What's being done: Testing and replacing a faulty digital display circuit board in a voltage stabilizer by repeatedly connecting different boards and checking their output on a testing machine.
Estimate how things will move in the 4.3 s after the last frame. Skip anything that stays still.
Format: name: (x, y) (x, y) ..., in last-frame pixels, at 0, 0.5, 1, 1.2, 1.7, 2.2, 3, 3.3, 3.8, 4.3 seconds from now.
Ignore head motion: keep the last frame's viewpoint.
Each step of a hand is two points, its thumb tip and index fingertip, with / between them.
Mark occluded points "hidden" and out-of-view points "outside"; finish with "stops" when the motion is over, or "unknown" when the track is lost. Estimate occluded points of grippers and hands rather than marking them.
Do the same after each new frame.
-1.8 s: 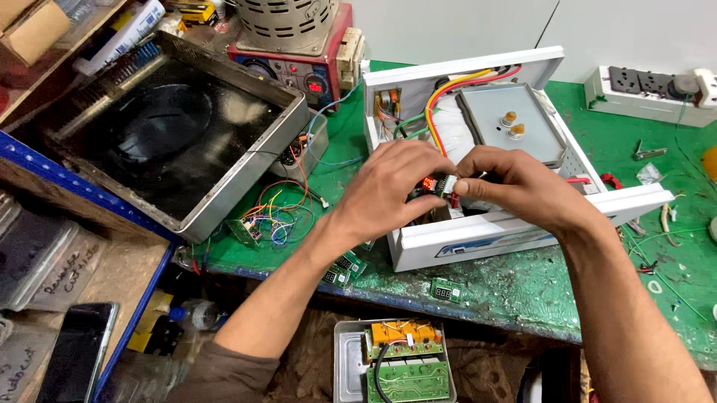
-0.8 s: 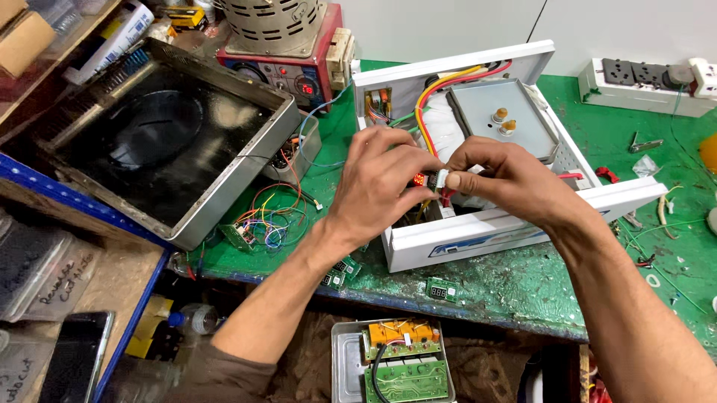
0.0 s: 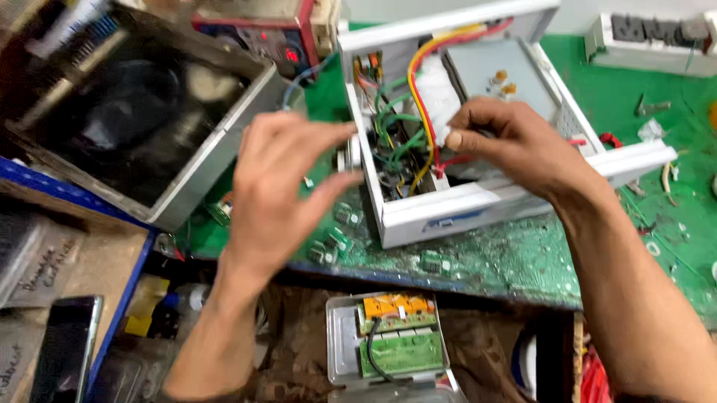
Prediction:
small green digital display board: (348, 154) (432, 219) (489, 263) stops
small green digital display board: (346, 214) (346, 214) (346, 214) (346, 214) (344, 209) (320, 191) (426, 153) stops
white wire connector plug: (444, 137) (437, 142) (441, 143) (439, 144) (440, 148) (438, 150) (438, 152) stops
left hand: (371, 182)/(357, 138) (501, 275)/(496, 284) (360, 230)/(335, 204) (356, 231)/(352, 199) (355, 218)/(357, 191) (321, 205)/(321, 176) (429, 166)/(438, 133) (433, 168)/(443, 136) (436, 176)/(441, 135) (441, 171)/(445, 139)
right hand: (447, 139)/(448, 147) (441, 145)/(447, 155) (444, 147)/(450, 157) (443, 147)/(448, 156) (443, 150)/(448, 161) (443, 153)/(445, 163) (436, 157)/(442, 168) (437, 157)/(440, 167) (438, 158)/(444, 167) (443, 154)/(454, 168)

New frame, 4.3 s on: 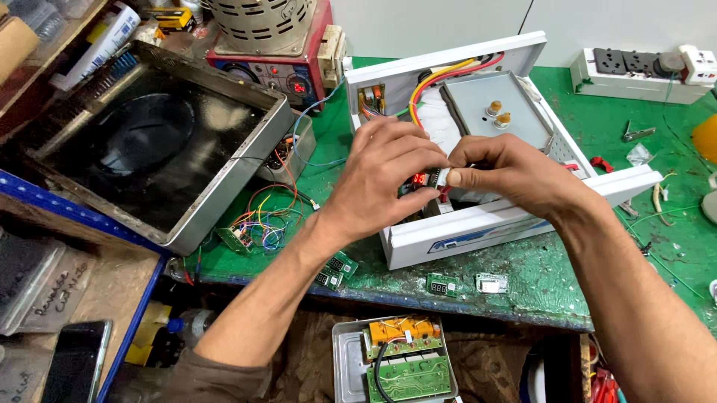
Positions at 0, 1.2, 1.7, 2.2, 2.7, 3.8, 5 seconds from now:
small green digital display board: (427, 178) (426, 182) (389, 148) (481, 227) (553, 290) stops
small green digital display board: (441, 285) (441, 285) (441, 285) (441, 285) hidden (412, 274) (424, 176)
left hand: (443, 193)/(445, 164) (442, 191)/(437, 166) (405, 171)/(393, 132) (544, 312)/(531, 319) (472, 299)/(483, 289) (404, 289)/(412, 255) (421, 188)/(436, 159)

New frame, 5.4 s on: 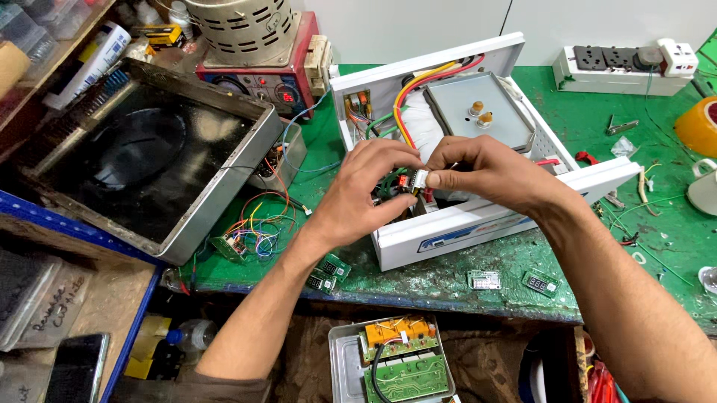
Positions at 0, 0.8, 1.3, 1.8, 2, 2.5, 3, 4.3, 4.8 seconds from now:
small green digital display board: (408, 180) (411, 180) (410, 179) (412, 172) (414, 171) (353, 129) hidden (520, 293) (520, 293)
small green digital display board: (334, 268) (334, 268) (334, 268) (334, 268) (334, 268) (334, 268) hidden (324, 253) (338, 202)
white wire connector plug: (421, 178) (425, 179) (423, 178) (425, 171) (426, 168) (435, 164) (428, 171) stops
left hand: (416, 197)/(423, 165) (430, 199)/(426, 165) (421, 194)/(425, 165) (423, 188)/(425, 155) (426, 187)/(424, 153) (371, 152)/(356, 113) (538, 303)/(535, 292) (326, 268)/(328, 237) (346, 214)/(337, 191)
right hand: (422, 182)/(425, 189) (425, 179)/(431, 188) (426, 180)/(434, 190) (427, 173)/(437, 182) (430, 172)/(435, 180) (435, 168)/(444, 178) (431, 174)/(441, 184) (433, 175)/(437, 182) (429, 176)/(431, 188)

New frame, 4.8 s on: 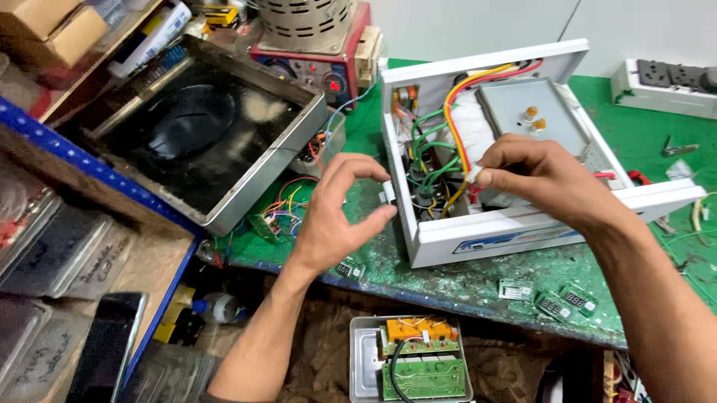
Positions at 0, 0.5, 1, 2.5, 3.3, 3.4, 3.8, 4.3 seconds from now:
small green digital display board: (388, 193) (454, 172) (463, 175) (461, 176) (462, 182) (461, 183) (455, 181) hidden
left hand: (391, 206)/(385, 182) (457, 190)/(463, 156) (464, 192)/(477, 161) (474, 201)/(480, 157) (476, 206)/(481, 168) (475, 203)/(479, 170) (475, 205)/(471, 163) (533, 321)/(525, 318)

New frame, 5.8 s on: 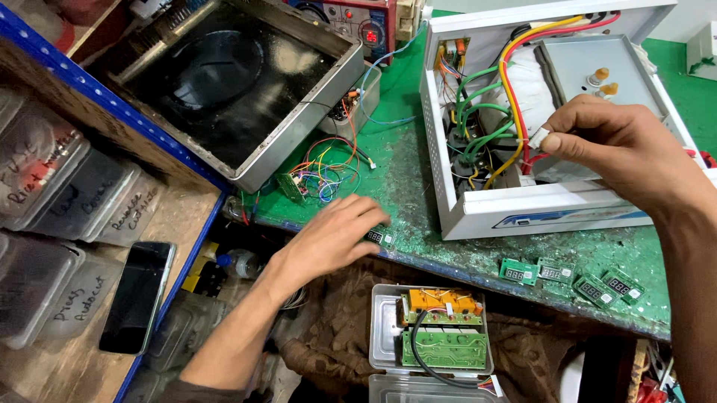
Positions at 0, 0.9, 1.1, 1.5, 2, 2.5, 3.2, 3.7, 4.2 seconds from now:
small green digital display board: (379, 236) (390, 216) (427, 173) (511, 132) (527, 138) (532, 139) (528, 141) stops
left hand: (378, 256)/(383, 226) (393, 228)/(394, 203) (428, 187)/(431, 162) (503, 149)/(523, 112) (515, 149)/(541, 120) (523, 151)/(548, 125) (527, 154)/(552, 127) (521, 154)/(551, 127) (528, 153)/(555, 126)

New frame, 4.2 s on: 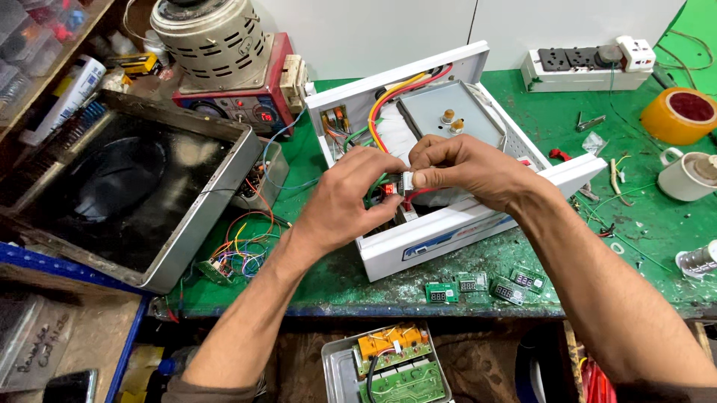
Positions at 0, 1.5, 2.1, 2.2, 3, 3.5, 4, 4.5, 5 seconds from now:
white wire connector plug: (408, 180) (402, 179) (404, 181) (403, 182) (403, 178) (406, 178) (421, 167) (414, 179) (411, 180)
left hand: (397, 195)/(406, 170) (387, 199)/(393, 155) (206, 103)/(228, 99) (189, 99)/(216, 100) (313, 174)/(314, 144) (403, 204)/(391, 167) (396, 196)/(386, 169) (397, 200)/(395, 174) (396, 195)/(397, 170)
right hand: (407, 183)/(409, 185) (403, 198)/(404, 167) (407, 194)/(407, 174) (406, 195)/(405, 175) (407, 191)/(407, 173) (412, 191)/(410, 171) (426, 179)/(415, 159) (421, 184)/(416, 177) (413, 184)/(409, 179)

